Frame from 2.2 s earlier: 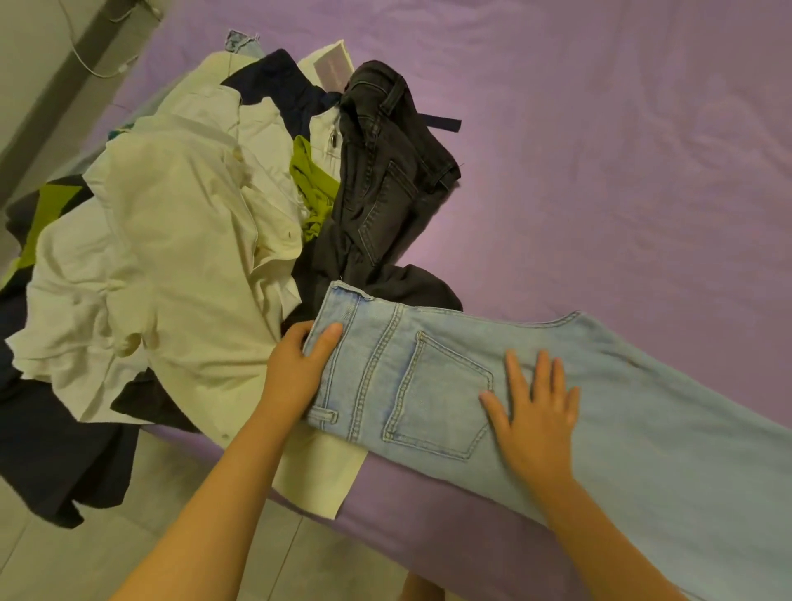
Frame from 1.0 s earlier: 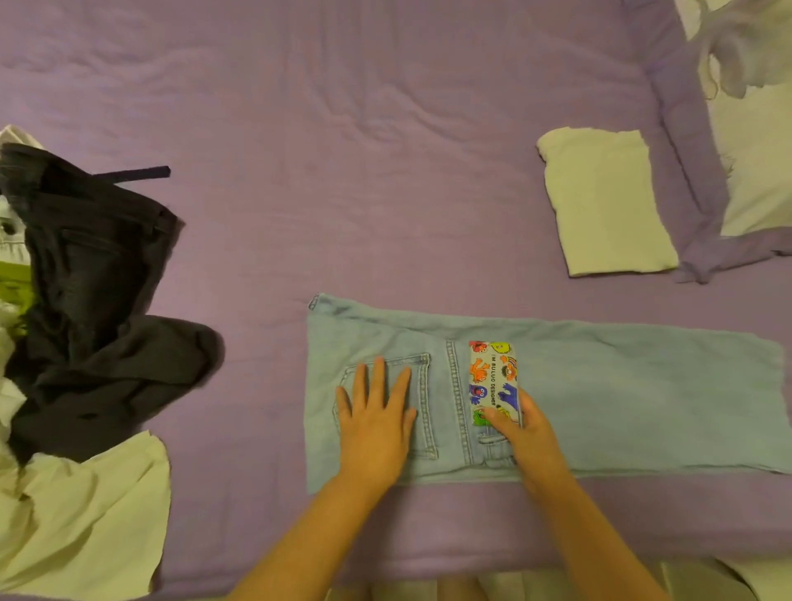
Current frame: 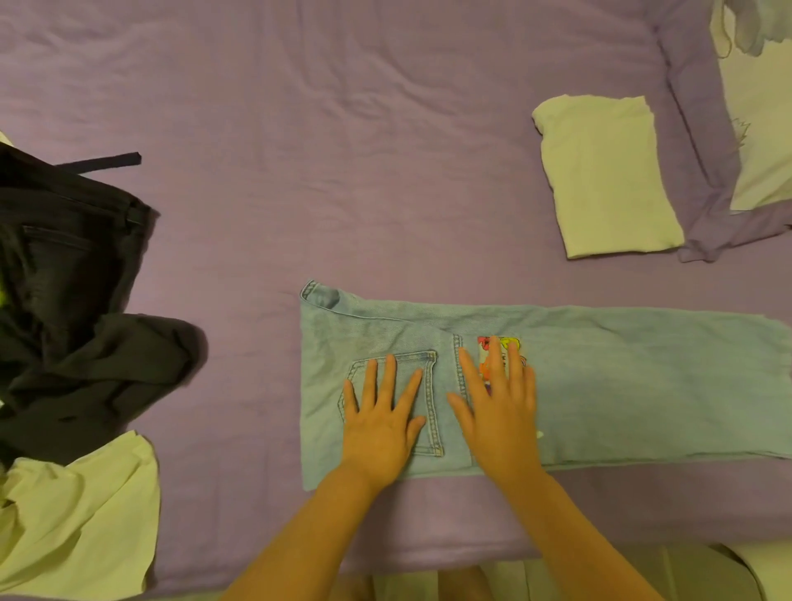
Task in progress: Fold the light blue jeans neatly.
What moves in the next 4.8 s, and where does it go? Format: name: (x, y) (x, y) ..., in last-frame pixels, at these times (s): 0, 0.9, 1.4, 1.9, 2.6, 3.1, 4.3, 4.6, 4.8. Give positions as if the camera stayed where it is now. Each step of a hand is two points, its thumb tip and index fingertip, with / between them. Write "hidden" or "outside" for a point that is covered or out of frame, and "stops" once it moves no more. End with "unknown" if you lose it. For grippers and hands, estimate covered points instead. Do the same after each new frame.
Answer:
light blue jeans: (544, 387) (528, 395) (601, 397) (664, 381) (638, 388) (786, 373) outside stops
left hand: (421, 416)/(408, 388) (306, 367)/(366, 381) (495, 378)/(474, 327) (670, 407)/(643, 358) (592, 367)/(561, 364) (741, 345)/(705, 330) outside/(746, 408) (656, 563)/(610, 529) outside
right hand: (453, 388)/(469, 353) (325, 403)/(369, 361) (611, 378)/(604, 394) outside (759, 383)/(754, 380) outside outside (764, 502)/(730, 483) outside/(619, 600)

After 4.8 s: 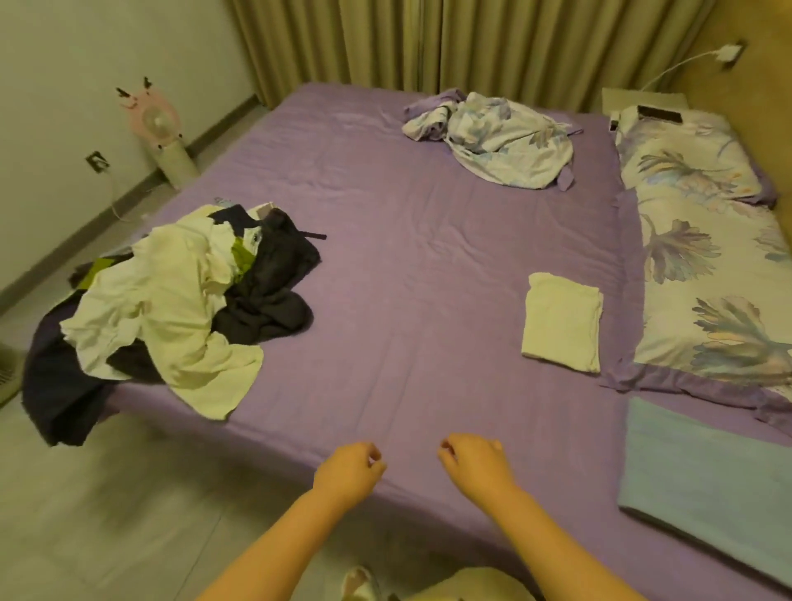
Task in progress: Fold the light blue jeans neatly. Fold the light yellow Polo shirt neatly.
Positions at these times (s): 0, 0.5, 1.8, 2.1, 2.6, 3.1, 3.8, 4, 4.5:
light yellow polo shirt: (183, 310) (183, 310) (183, 310) (201, 304) (192, 283) (201, 210) (289, 190) (275, 172) (178, 133)
left hand: (382, 457)/(379, 455) (249, 471)/(247, 479) (129, 251)/(136, 262) (156, 221)/(154, 234) (150, 204)/(161, 200) (122, 102)/(135, 103) (207, 38)/(223, 49) outside outside
right hand: (440, 443)/(443, 446) (295, 446)/(308, 448) (163, 271)/(167, 277) (165, 248)/(172, 252) (180, 216)/(192, 212) (194, 105)/(198, 98) (270, 69)/(270, 70) (315, 102)/(317, 104) (232, 134)/(257, 107)

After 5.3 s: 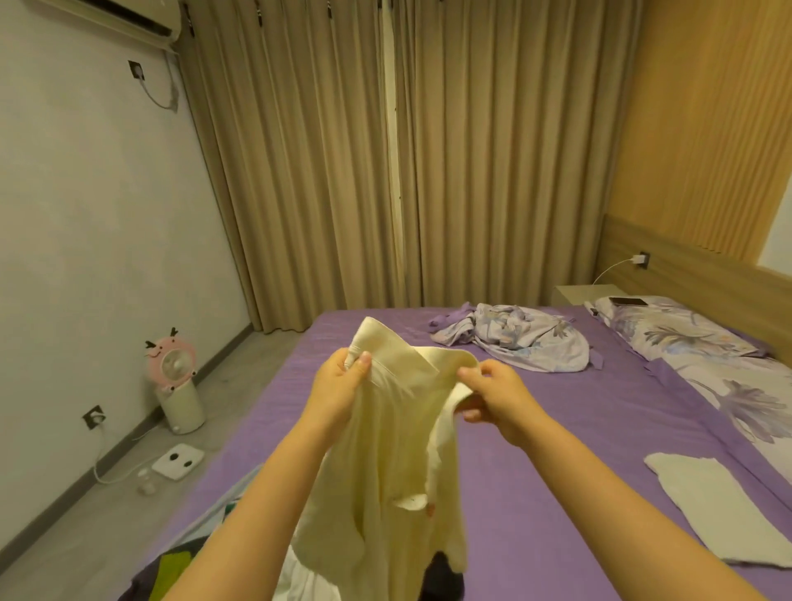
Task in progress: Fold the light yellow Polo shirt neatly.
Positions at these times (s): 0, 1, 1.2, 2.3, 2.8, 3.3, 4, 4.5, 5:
light yellow polo shirt: (390, 471) (642, 442) (680, 445) (597, 591) (586, 569) (578, 582) (564, 560) (569, 565) (567, 582)
left hand: (369, 352)/(364, 376) (597, 317)/(592, 311) (623, 323)/(619, 317) (540, 505)/(535, 500) (525, 463)/(521, 463) (510, 501)/(498, 507) (472, 466)/(466, 475) (449, 485)/(447, 493) (512, 529)/(496, 519)
right hand: (456, 369)/(462, 377) (733, 343)/(720, 336) (779, 330)/(768, 327) (648, 504)/(651, 515) (635, 470)/(640, 482) (610, 494)/(614, 488) (552, 442)/(557, 443) (511, 522)/(513, 519) (606, 521)/(594, 505)

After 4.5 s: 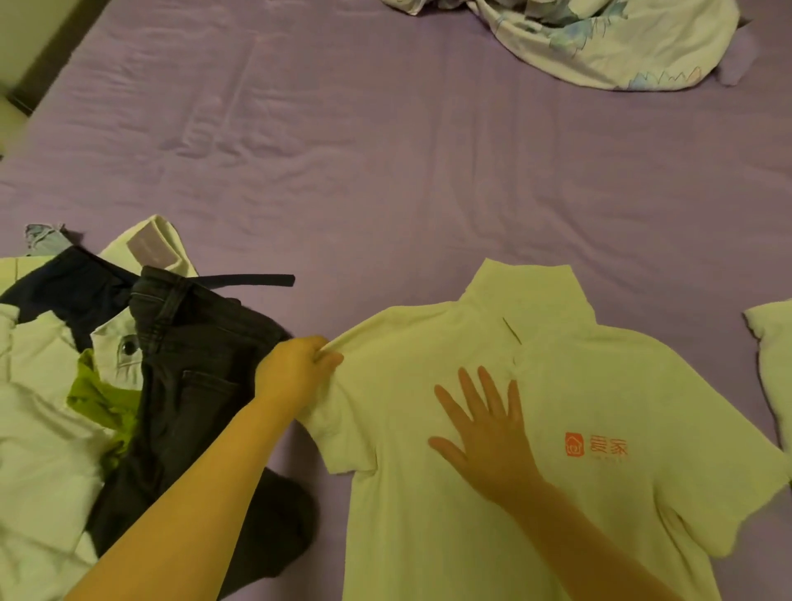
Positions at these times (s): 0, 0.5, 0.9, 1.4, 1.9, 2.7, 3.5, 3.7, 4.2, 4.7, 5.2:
light yellow polo shirt: (520, 496) (496, 498) (472, 496) (460, 487) (476, 508) (505, 530) (519, 528) (512, 534) (512, 534) (512, 534) (506, 502)
left hand: (334, 347)/(327, 363) (431, 446)/(414, 405) (572, 507)/(568, 454) (700, 546)/(684, 470) outside outside outside outside outside (520, 484)/(514, 468) (506, 425)/(517, 422)
right hand: (434, 431)/(447, 401) (623, 440)/(609, 401) (729, 455)/(756, 443) outside outside outside outside outside outside (581, 483)/(574, 458) (522, 428)/(537, 427)

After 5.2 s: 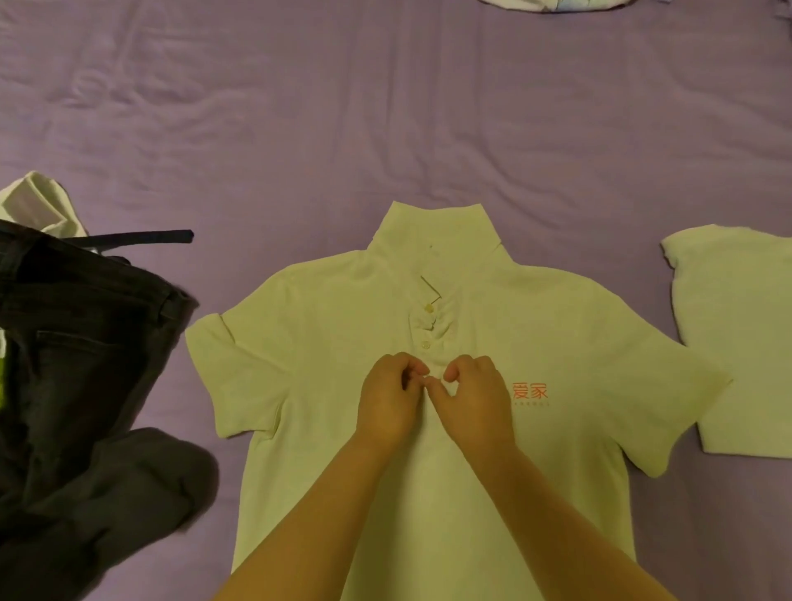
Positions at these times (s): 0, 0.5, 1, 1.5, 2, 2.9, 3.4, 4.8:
left hand: (413, 373)/(426, 369) (437, 386)/(436, 377) (436, 381)/(439, 382) (433, 382)/(438, 384) (432, 379)/(428, 370) (426, 370)/(425, 353) (427, 335)/(428, 335) (429, 337)/(431, 340)
right hand: (428, 374)/(447, 372) (449, 381)/(449, 381) (451, 386)/(445, 384) (448, 389)/(443, 381) (441, 384)/(439, 384) (439, 380)/(440, 382) (445, 344)/(446, 346) (439, 343)/(437, 344)

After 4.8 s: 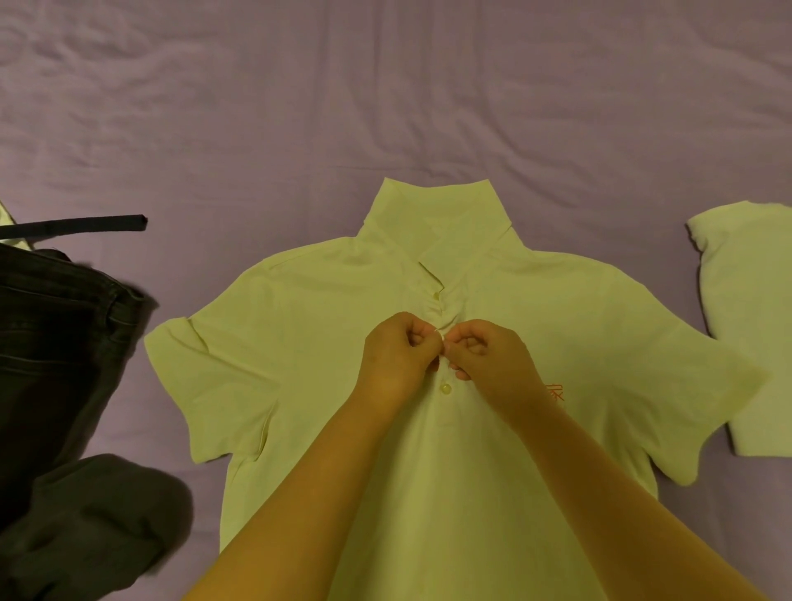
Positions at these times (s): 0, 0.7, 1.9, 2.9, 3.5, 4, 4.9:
light yellow polo shirt: (443, 471) (443, 472) (447, 397) (447, 407) (447, 406) (446, 411) (447, 444)
left hand: (433, 336)/(435, 340) (431, 330)/(430, 313) (371, 207)/(380, 209) (395, 231)/(388, 228) (380, 199)/(401, 183) (436, 255)/(444, 258) (500, 294)/(508, 247)
right hand: (445, 343)/(443, 344) (450, 331)/(444, 340) (515, 216)/(502, 207) (504, 232)/(505, 226) (517, 219)/(513, 188) (504, 268)/(523, 247) (651, 348)/(682, 318)

